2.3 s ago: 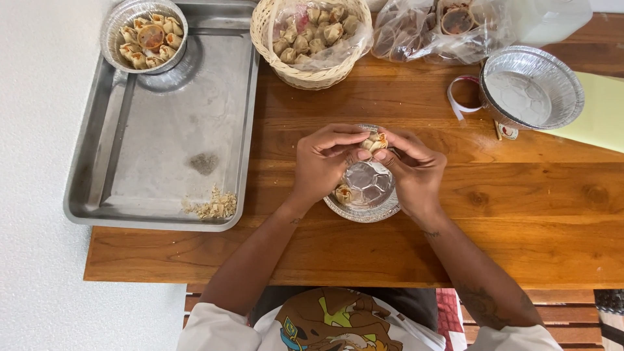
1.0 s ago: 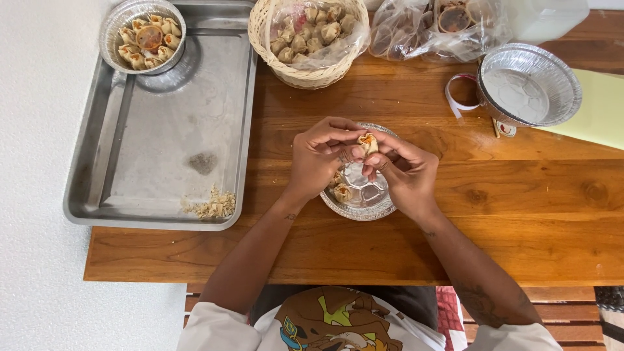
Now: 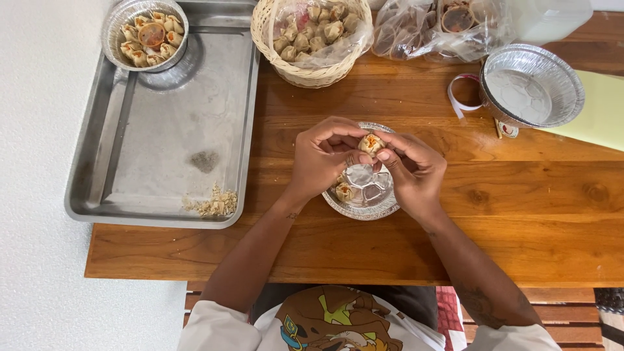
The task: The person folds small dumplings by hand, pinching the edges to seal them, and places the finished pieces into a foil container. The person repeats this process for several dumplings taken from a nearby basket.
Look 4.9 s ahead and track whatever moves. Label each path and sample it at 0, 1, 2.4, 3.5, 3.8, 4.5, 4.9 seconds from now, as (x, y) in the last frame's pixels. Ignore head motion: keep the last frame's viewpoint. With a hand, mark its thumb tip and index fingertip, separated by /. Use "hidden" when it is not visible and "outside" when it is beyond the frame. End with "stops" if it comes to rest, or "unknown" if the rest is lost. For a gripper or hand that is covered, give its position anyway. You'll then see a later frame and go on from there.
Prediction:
pleated dumpling with orange filling: (371, 145) (372, 138) (375, 153) (377, 140) (395, 134) (382, 164) (383, 162)
left hand: (372, 156)/(364, 128) (368, 143)/(361, 115) (369, 161)/(364, 140) (358, 139)/(377, 138) (348, 128)/(354, 130) (350, 131)/(333, 151) (347, 131)/(331, 148)
right hand: (381, 150)/(382, 131) (379, 148)/(381, 125) (368, 161)/(385, 135) (373, 152)/(396, 112) (390, 146)/(398, 116) (387, 179)/(373, 158) (385, 175)/(383, 156)

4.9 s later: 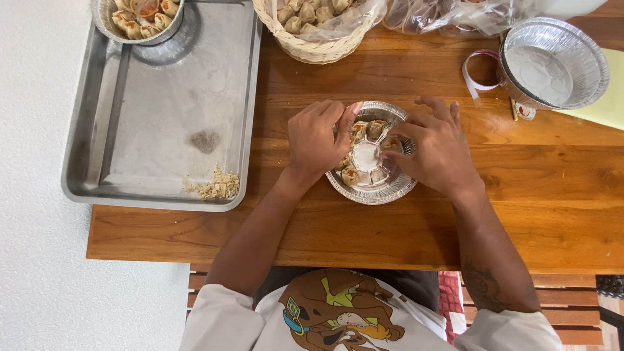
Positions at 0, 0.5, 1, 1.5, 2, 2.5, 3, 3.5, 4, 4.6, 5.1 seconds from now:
pleated dumpling with orange filling: hidden hidden hidden hidden hidden hidden hidden hidden (390, 39) (381, 123) (375, 116)
left hand: (357, 109)/(339, 129) (355, 108)/(344, 120) (344, 114)/(361, 100) (356, 123)/(368, 108) (378, 127)/(404, 128) (364, 133)/(389, 130) (325, 121)/(348, 98) (327, 113)/(349, 94) (343, 103)/(343, 72) (367, 110)/(371, 91) (371, 122)/(366, 91)
right hand: (394, 158)/(393, 138) (397, 149)/(392, 131) (383, 137)/(387, 141) (402, 126)/(382, 130) (402, 122)/(384, 131) (394, 111)/(384, 127) outside (291, 8)/outside (376, 51)/(387, 25) (365, 139)/(388, 94) (381, 126)/(392, 109)

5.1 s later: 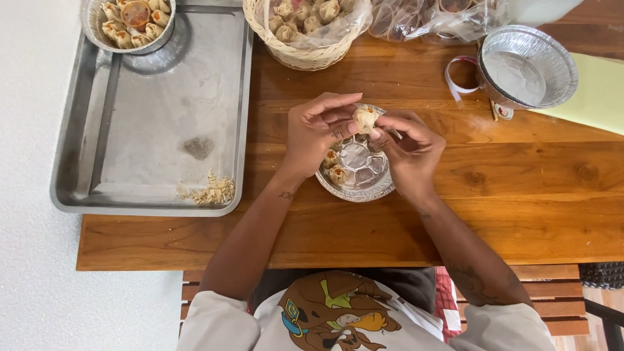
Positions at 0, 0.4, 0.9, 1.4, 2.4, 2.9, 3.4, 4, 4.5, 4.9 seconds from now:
pleated dumpling with orange filling: (365, 119) (371, 125) (368, 128) (374, 126) (377, 130) (342, 96) (343, 96) (333, 92) (324, 85) (317, 80)
left hand: (361, 125)/(355, 96) (365, 127)/(360, 109) (371, 139)/(364, 114) (377, 136)/(369, 118) (372, 128)/(377, 112) (332, 97)/(339, 86) (332, 97)/(339, 87) (322, 94)/(327, 83) (290, 85)/(294, 78) (307, 84)/(310, 73)
right hand: (371, 129)/(381, 112) (376, 129)/(380, 110) (375, 131)/(381, 113) (375, 131)/(382, 116) (371, 141)/(383, 119) (365, 144)/(368, 158) (344, 173)/(355, 162) (347, 176)/(360, 186) (263, 138)/(261, 148) (188, 179)/(149, 181)

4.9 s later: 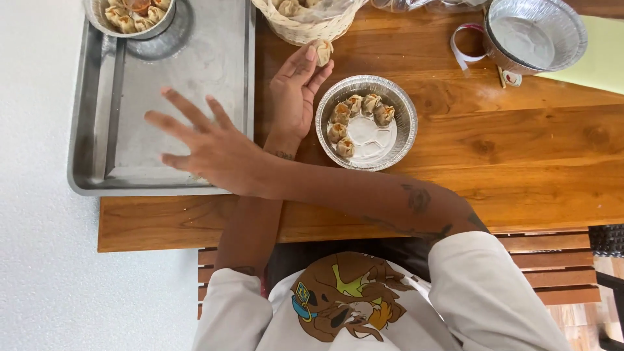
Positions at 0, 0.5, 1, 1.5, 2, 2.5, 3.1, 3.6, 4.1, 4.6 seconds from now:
pleated dumpling with orange filling: (323, 52) (353, 76) (381, 89) (382, 87) (378, 87) (377, 95) (377, 87) stops
left hand: (313, 56)/(316, 46) (354, 86)/(347, 59) (376, 97)/(373, 72) (382, 94)/(378, 73) (376, 99)/(368, 73) (379, 106)/(372, 79) (371, 91)/(368, 78) (373, 86)/(369, 73) (378, 94)/(373, 72) (378, 95)/(371, 77)
right hand: (201, 157)/(163, 159) (362, 92)/(377, 51) (381, 98)/(384, 67) (381, 91)/(387, 69) (381, 94)/(394, 66) (379, 103)/(384, 79) (381, 92)/(387, 73) (373, 101)/(382, 77) (376, 100)/(387, 74) (376, 95)/(384, 76)

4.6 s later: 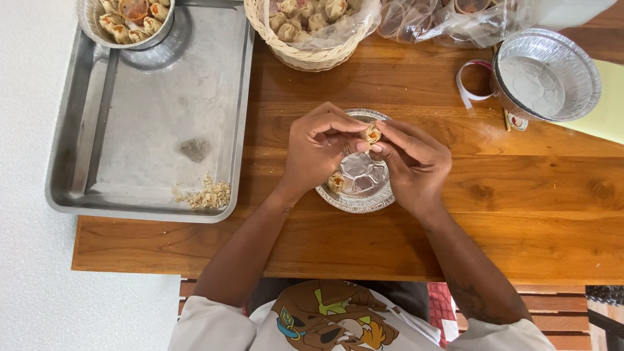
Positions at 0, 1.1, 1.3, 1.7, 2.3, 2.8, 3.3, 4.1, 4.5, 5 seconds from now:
pleated dumpling with orange filling: (371, 136) (373, 138) (372, 142) (369, 140) (374, 136) (374, 140) (372, 135) (374, 144) (379, 149) (378, 144)
left hand: (371, 142)/(365, 124) (368, 144)/(367, 124) (368, 146)/(364, 128) (366, 137)/(367, 125) (370, 139)/(369, 120) (372, 151)/(369, 129) (370, 139)/(365, 129) (368, 140)/(370, 125) (377, 153)/(373, 138) (375, 149)/(373, 138)
right hand: (369, 142)/(379, 124) (373, 143)/(382, 125) (372, 145)/(379, 127) (374, 144)/(380, 122) (376, 141)/(384, 122) (367, 149)/(375, 132) (374, 143)/(381, 134) (371, 147)/(377, 135) (381, 148)/(387, 137) (382, 144)/(388, 132)

